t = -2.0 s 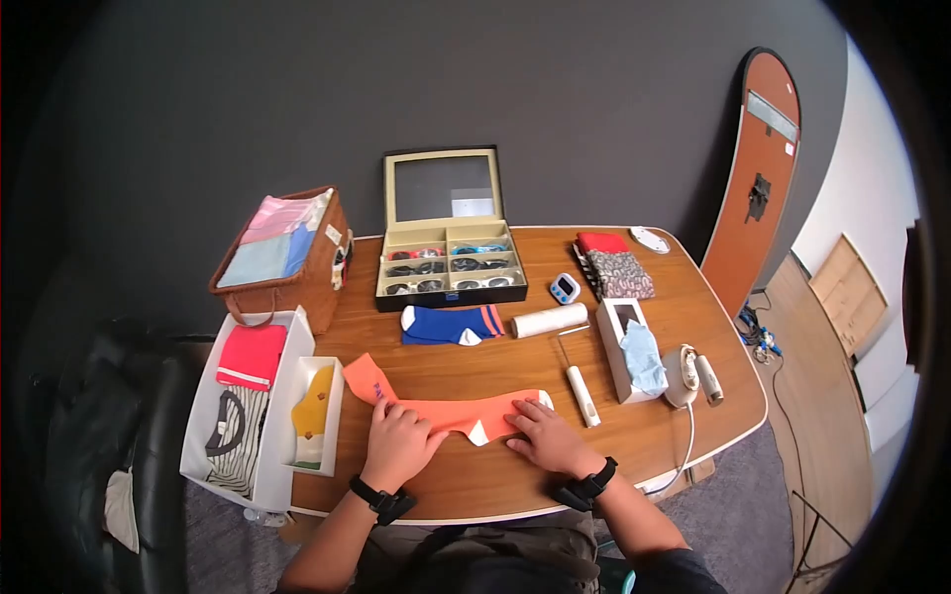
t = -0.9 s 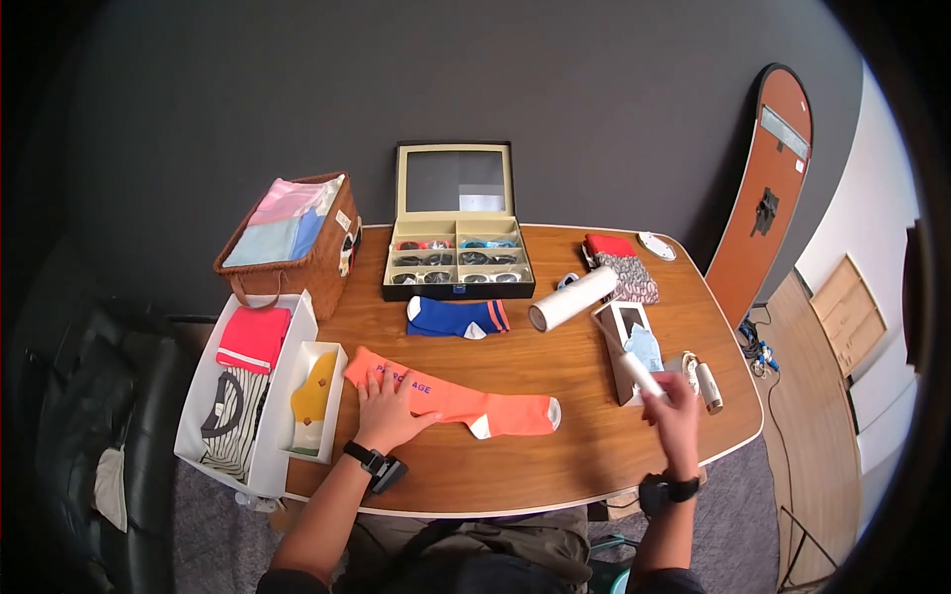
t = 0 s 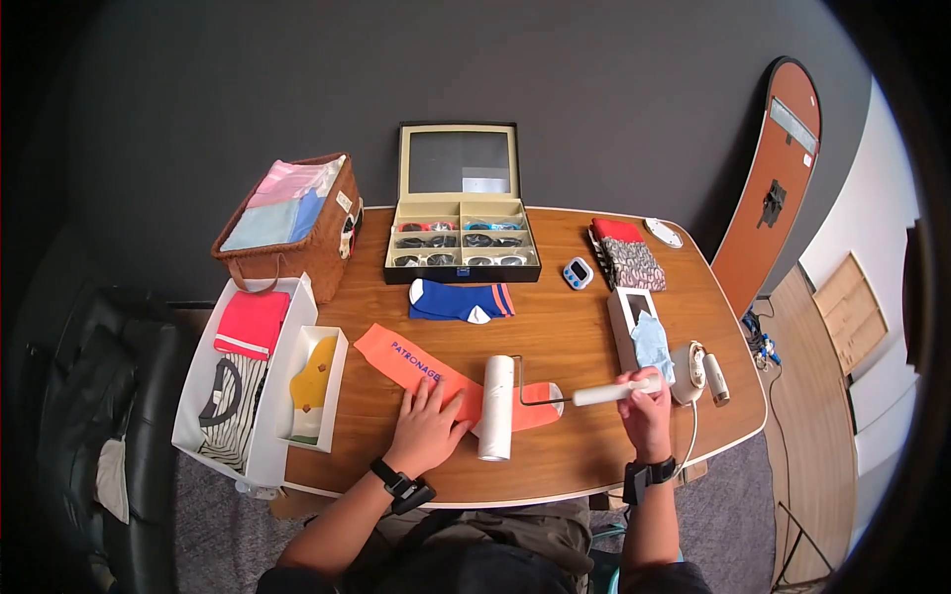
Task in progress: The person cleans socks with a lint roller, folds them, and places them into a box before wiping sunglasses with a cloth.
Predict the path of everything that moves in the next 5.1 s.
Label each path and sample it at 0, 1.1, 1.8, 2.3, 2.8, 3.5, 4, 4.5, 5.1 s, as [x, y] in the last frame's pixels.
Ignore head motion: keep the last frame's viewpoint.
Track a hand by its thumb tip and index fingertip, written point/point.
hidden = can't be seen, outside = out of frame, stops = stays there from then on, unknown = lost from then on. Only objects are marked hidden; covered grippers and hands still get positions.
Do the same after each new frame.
white lint roller: [498, 407] [501, 404] [493, 404] [506, 408] [488, 405] [498, 411] [516, 413] [539, 416] [540, 413]
right hand: [634, 390]/[636, 376] [580, 400]/[573, 403] [570, 411]/[560, 412] [587, 404]/[576, 407] [567, 408]/[556, 410] [570, 411]/[559, 412] [594, 395]/[586, 398] [620, 388]/[609, 391] [621, 384]/[610, 386]

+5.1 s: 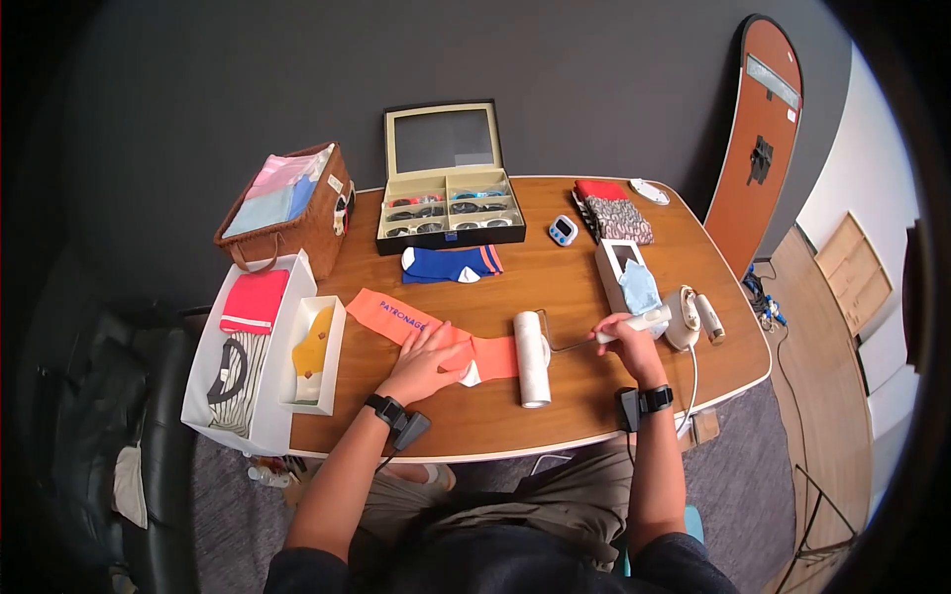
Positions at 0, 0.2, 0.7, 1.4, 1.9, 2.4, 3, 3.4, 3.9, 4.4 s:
orange sock with purple lettering: [455, 337] [455, 337] [455, 337] [455, 337] [455, 337] [455, 337] [455, 337] [450, 346] [476, 361] [462, 354]
white lint roller: [532, 359] [487, 362] [490, 363] [522, 360] [508, 360] [518, 359] [570, 363] [610, 348] [513, 384] [467, 365]
right hand: [610, 326]/[600, 329] [565, 332]/[556, 338] [570, 334]/[560, 337] [600, 331]/[591, 334] [583, 332]/[575, 334] [594, 335]/[587, 336] [640, 335]/[633, 341] [688, 341]/[682, 342] [597, 389]/[586, 387] [543, 369]/[531, 367]

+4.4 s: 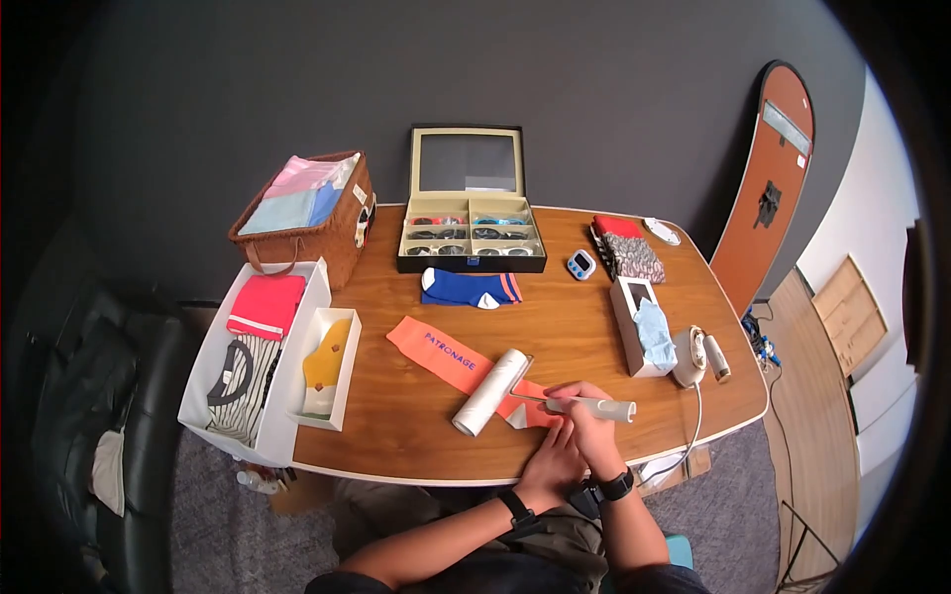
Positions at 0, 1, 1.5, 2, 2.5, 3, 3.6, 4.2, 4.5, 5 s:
white lint roller: [492, 392] [527, 406] [527, 406] [511, 400] [461, 361] [415, 331] [516, 392] [435, 364] [401, 350] [507, 392]
left hand: [587, 469]/[587, 436] [587, 463]/[569, 423] [585, 464]/[570, 421] [585, 463]/[574, 419] [581, 461]/[572, 422] [577, 457]/[571, 442] [586, 460]/[571, 419] [582, 462]/[572, 418] [580, 458]/[576, 433] [586, 459]/[573, 417]
right hand: [566, 400]/[554, 398] [603, 426]/[596, 413] [616, 429]/[614, 421] [613, 424]/[611, 413] [557, 381]/[549, 379] [491, 329]/[482, 327] [617, 394]/[611, 392] [538, 362]/[527, 360] [493, 343]/[483, 343] [608, 410]/[599, 405]

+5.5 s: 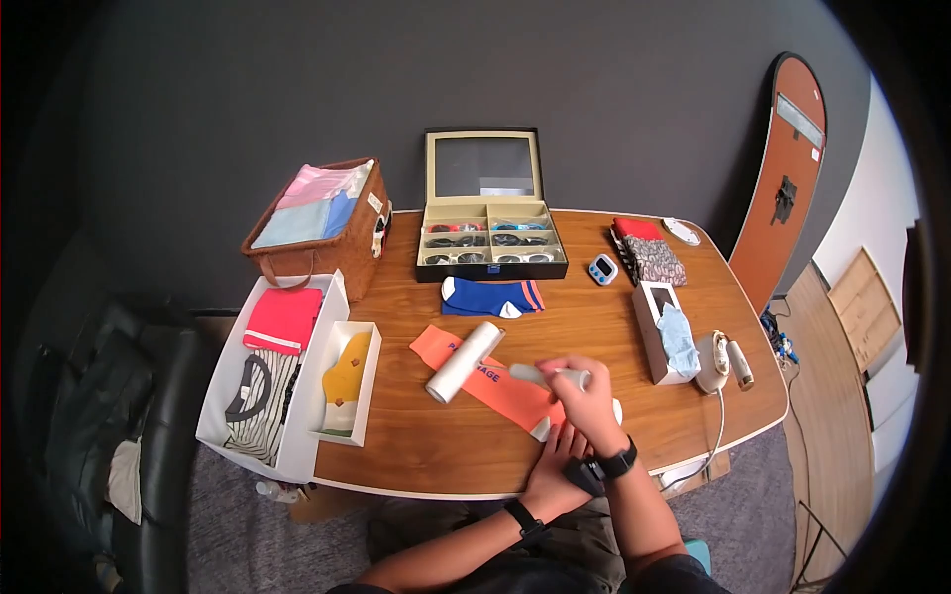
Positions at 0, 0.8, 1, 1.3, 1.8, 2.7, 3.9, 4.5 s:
white lint roller: [464, 362] [527, 395] [539, 399] [468, 357] [484, 375] [476, 374] [415, 338] [417, 340]
left hand: [603, 475]/[598, 433] [609, 470]/[596, 429] [610, 470]/[597, 430] [601, 475]/[593, 438] [601, 472]/[590, 434] [603, 471]/[592, 436] [589, 478]/[587, 471] [594, 469]/[594, 455]
right hand: [553, 374]/[543, 371] [629, 411]/[620, 409] [640, 420]/[634, 417] [558, 379]/[551, 375] [578, 404]/[575, 397] [573, 414]/[570, 397] [478, 354]/[468, 344] [478, 351]/[469, 341]

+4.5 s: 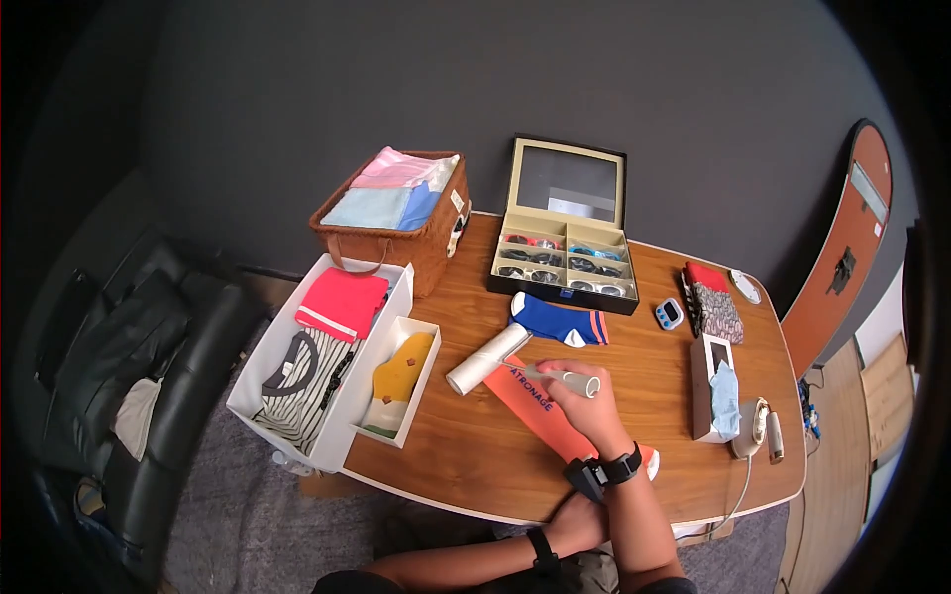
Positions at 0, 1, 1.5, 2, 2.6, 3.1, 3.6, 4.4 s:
white lint roller: [487, 358] [510, 379] [537, 404] [557, 425] [493, 363] [526, 397] [568, 433] [597, 442]
left hand: [622, 513]/[625, 499] [627, 511]/[630, 491] [624, 517]/[627, 479] [628, 517]/[625, 481] [626, 511]/[628, 497] [628, 516]/[629, 486] [598, 550]/[617, 546] [530, 408]/[517, 380]
right hand: [547, 381]/[539, 369] [579, 410]/[570, 395] [612, 445]/[606, 434] [634, 472]/[627, 458] [551, 382]/[545, 370] [598, 437]/[592, 421] [643, 469]/[637, 456] [665, 482]/[659, 467]

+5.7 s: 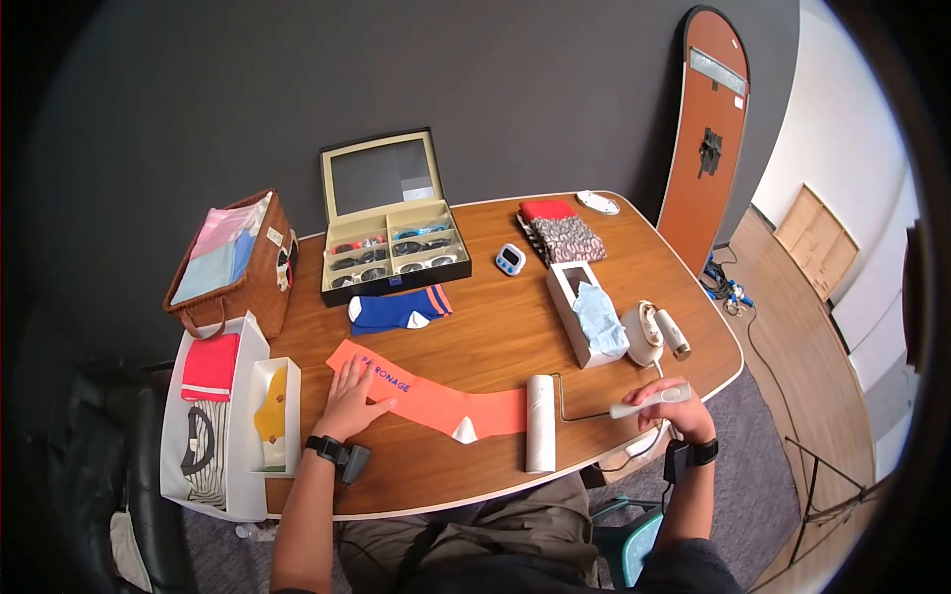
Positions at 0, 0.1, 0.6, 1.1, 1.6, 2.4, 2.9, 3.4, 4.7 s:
orange sock with purple lettering: [440, 407] [440, 407] [440, 407] [440, 407] [440, 407] [427, 401] [406, 389] [389, 380] [403, 390]
white lint roller: [541, 423] [543, 424] [505, 325] [503, 309] stops
right hand: [646, 413]/[636, 404] [649, 417]/[638, 408] [589, 367]/[583, 356] [552, 375]/[550, 356] [560, 390]/[548, 378] [489, 383]/[481, 377] [480, 401]/[472, 379] [438, 430]/[419, 396] [440, 383]/[450, 343]

